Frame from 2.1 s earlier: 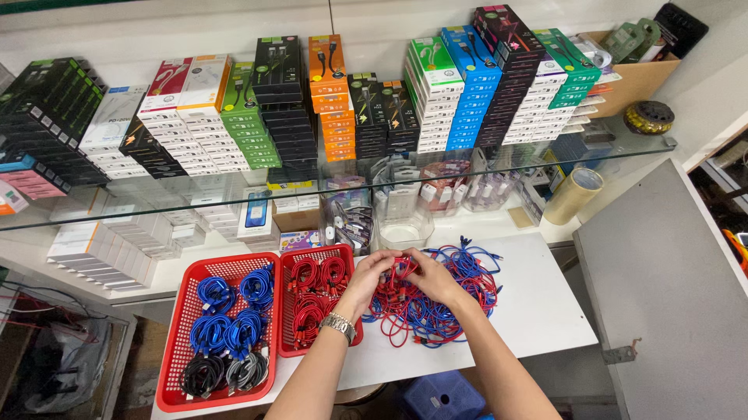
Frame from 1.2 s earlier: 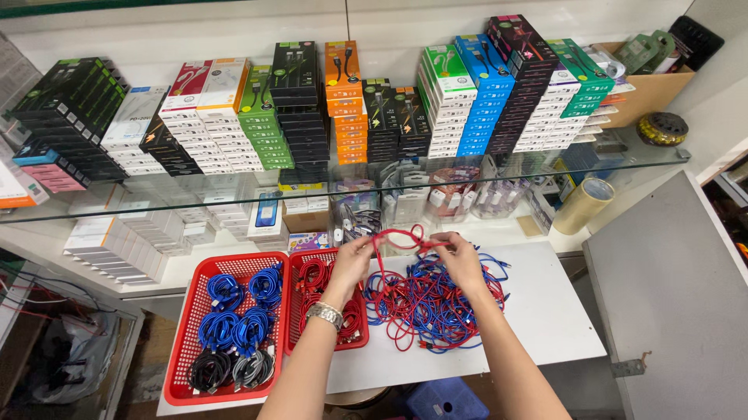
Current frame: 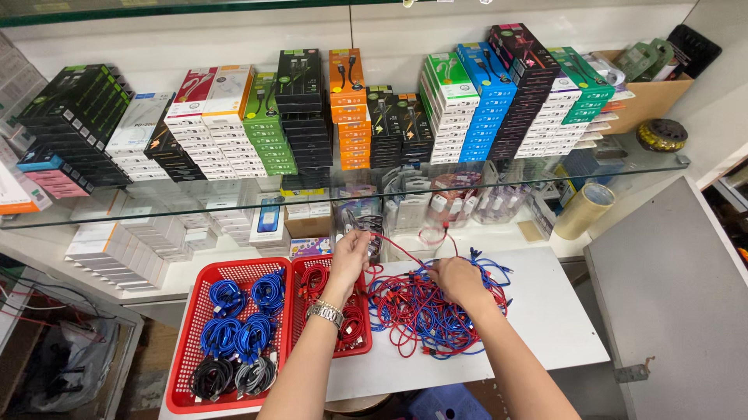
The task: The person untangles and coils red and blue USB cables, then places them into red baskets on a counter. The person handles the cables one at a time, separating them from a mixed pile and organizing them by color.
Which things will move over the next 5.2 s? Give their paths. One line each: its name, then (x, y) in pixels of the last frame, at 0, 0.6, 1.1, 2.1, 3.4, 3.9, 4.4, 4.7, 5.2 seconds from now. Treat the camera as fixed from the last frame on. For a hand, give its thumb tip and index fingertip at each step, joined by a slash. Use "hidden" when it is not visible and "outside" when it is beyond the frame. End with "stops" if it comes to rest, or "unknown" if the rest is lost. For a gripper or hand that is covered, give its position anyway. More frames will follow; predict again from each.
red USB cable: (403, 251) (403, 245) (413, 239) (400, 250) (398, 247) (406, 243) (364, 237) (336, 251) (357, 248)
left hand: (367, 234)/(373, 241) (396, 256)/(398, 252) (355, 244)/(361, 242) (391, 262)/(388, 259) (390, 252)/(400, 258) (384, 255)/(392, 266) (338, 236)/(347, 241) (336, 235)/(343, 234) (335, 238)/(344, 247)
right hand: (429, 273)/(438, 277) (424, 242)/(415, 258) (459, 224)/(452, 249) (418, 236)/(413, 241) (411, 237)/(410, 227) (424, 229)/(422, 215) (389, 254)/(387, 257) (342, 300)/(332, 301) (372, 247)/(367, 253)

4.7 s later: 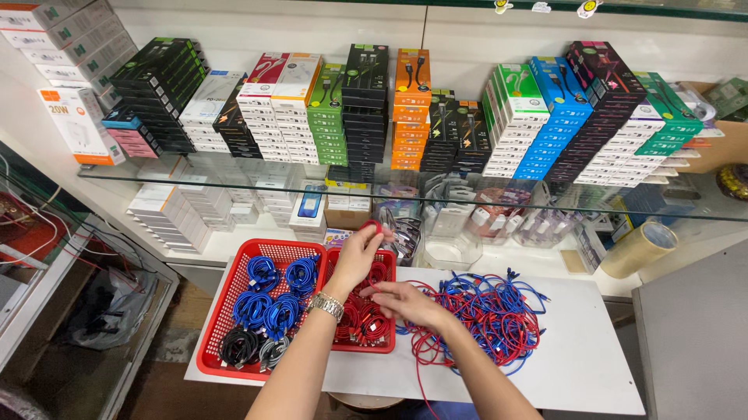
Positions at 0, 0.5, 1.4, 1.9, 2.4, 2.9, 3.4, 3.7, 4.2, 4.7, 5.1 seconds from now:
red USB cable: (379, 251) (402, 251) (421, 247) (365, 220) (406, 255) (402, 262) (389, 242) (394, 279) (391, 243) (404, 273) (407, 267)
left hand: (381, 234)/(388, 234) (383, 238)/(390, 249) (387, 273)/(379, 284) (370, 207)/(378, 206) (398, 242)/(406, 256) (399, 256)/(402, 281) (400, 240)/(399, 245) (405, 267)/(399, 288) (402, 241)/(401, 244) (406, 253)/(412, 274) (401, 265)/(392, 268)
right hand: (376, 299)/(366, 299) (415, 253)/(409, 258) (470, 238)/(464, 231) (392, 282)/(389, 301) (432, 261)/(423, 264) (439, 253)/(430, 259) (392, 294)/(383, 295) (425, 270)/(422, 269) (387, 294)/(386, 295) (410, 275)/(409, 266) (433, 275)/(432, 266)

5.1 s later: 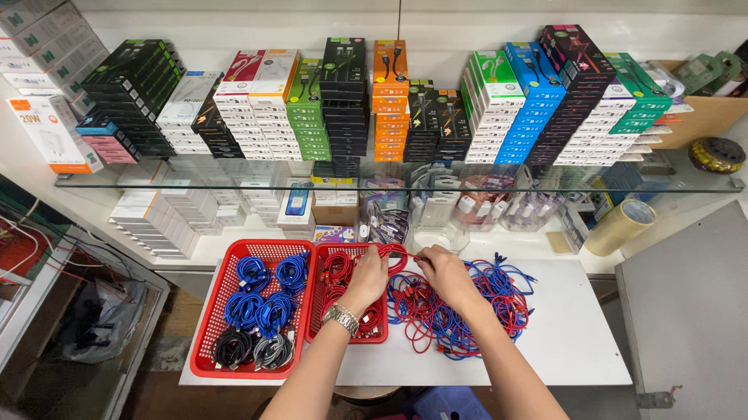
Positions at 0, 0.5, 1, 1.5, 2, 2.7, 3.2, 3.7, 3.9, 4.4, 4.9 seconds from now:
red USB cable: (393, 258) (399, 255) (392, 246) (371, 250) (354, 261) (343, 268) (365, 270) stops
red USB cable: hidden hidden hidden hidden hidden hidden hidden (421, 298) (422, 292) (437, 280) (421, 244)
left hand: (387, 256)/(378, 260) (395, 251)/(388, 245) (385, 249)/(392, 245) (362, 251)/(357, 253) (342, 259)/(336, 252) (331, 275)/(329, 264) (376, 262)/(376, 256) (417, 275)/(417, 270) (414, 278)/(414, 274) (428, 267)/(429, 266) (402, 241)/(400, 233)
right hand: (418, 263)/(416, 255) (413, 253)/(416, 239) (412, 263)/(405, 257) (389, 260)/(384, 257) (361, 256)/(363, 250) (345, 263)/(350, 257) (381, 261)/(383, 257) (433, 303)/(425, 302) (429, 312)/(426, 308) (460, 281)/(457, 273) (442, 256)/(439, 267)

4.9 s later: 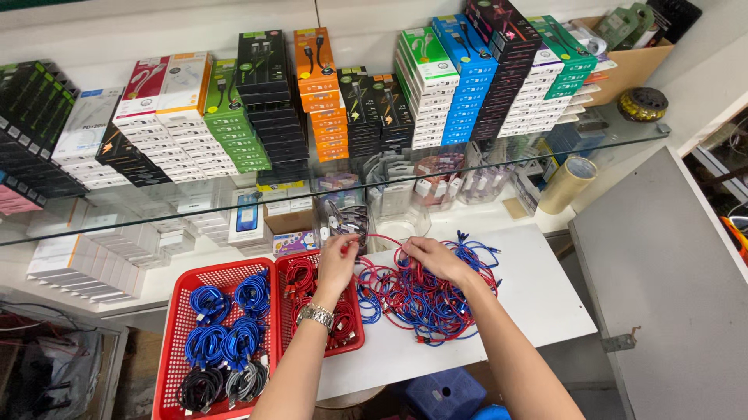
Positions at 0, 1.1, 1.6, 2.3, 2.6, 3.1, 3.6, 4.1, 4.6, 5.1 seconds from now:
red USB cable: (380, 239) (386, 218) (385, 229) (387, 205) (392, 224) (402, 267) (388, 256) (420, 226) (386, 257) (405, 254)
left hand: (360, 240)/(357, 231) (368, 250)/(370, 230) (395, 250)/(402, 256) (360, 229)/(369, 220) (370, 228)/(388, 223) (392, 244)/(406, 242) (380, 242)/(393, 241) (396, 250)/(406, 249) (372, 260)/(392, 241) (397, 255)/(404, 264)
right hand: (402, 247)/(402, 258) (430, 217)/(422, 235) (404, 229)/(399, 229) (477, 240)/(462, 237) (439, 284)/(431, 293) (453, 279)/(441, 269) (416, 301)/(411, 311) (458, 238)/(439, 249) (425, 280)/(422, 292) (436, 259)/(443, 231)

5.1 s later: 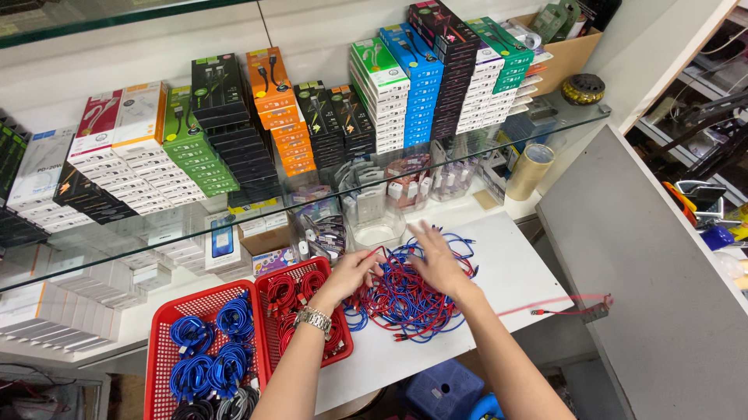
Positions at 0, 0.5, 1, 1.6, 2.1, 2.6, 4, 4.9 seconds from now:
red USB cable: (381, 254) (388, 228) (370, 251) (346, 232) (355, 267) (352, 256) (377, 261) (354, 247)
left hand: (373, 257)/(381, 264) (360, 263)/(362, 283) (360, 272)/(373, 279) (313, 235)/(329, 230) (348, 260)/(356, 276) (342, 243)/(355, 244) (366, 248)/(381, 259) (348, 230)/(361, 238)
right hand: (410, 254)/(412, 227) (416, 206)/(417, 206) (411, 238)/(402, 205) (385, 245)/(381, 248) (380, 263)/(378, 271) (361, 288)/(359, 304) (400, 254)/(392, 261) (372, 287)/(362, 297)

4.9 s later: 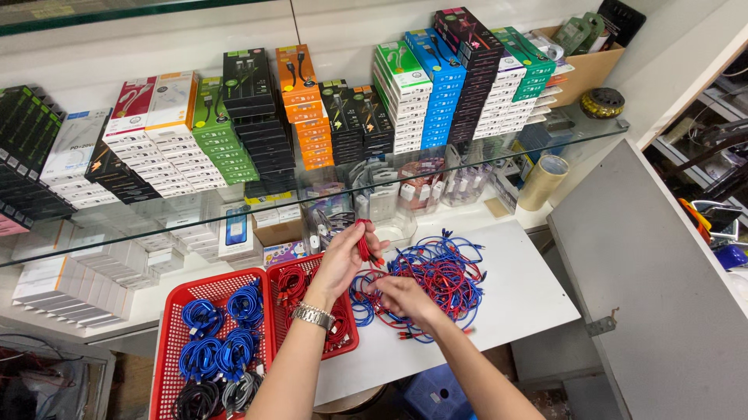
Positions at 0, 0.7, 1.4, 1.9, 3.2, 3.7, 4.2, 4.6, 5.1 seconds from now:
red USB cable: (366, 243) (382, 259) (369, 253) (368, 265) (393, 261) (395, 275) (326, 290) (300, 325) (300, 317)
left hand: (362, 225)/(374, 233) (372, 246)/(376, 261) (373, 247)/(373, 256) (370, 248)/(379, 253) (393, 264)/(391, 251) (400, 276)/(391, 261) (328, 295)/(317, 278) (292, 335)/(282, 324) (294, 320)/(286, 310)
right hand: (380, 284)/(371, 293) (404, 261)/(398, 262) (376, 270)/(377, 266) (384, 263)/(387, 261) (398, 259)/(396, 255) (412, 260)/(404, 262) (338, 283)/(335, 273) (309, 316)/(307, 306) (304, 311)/(304, 301)

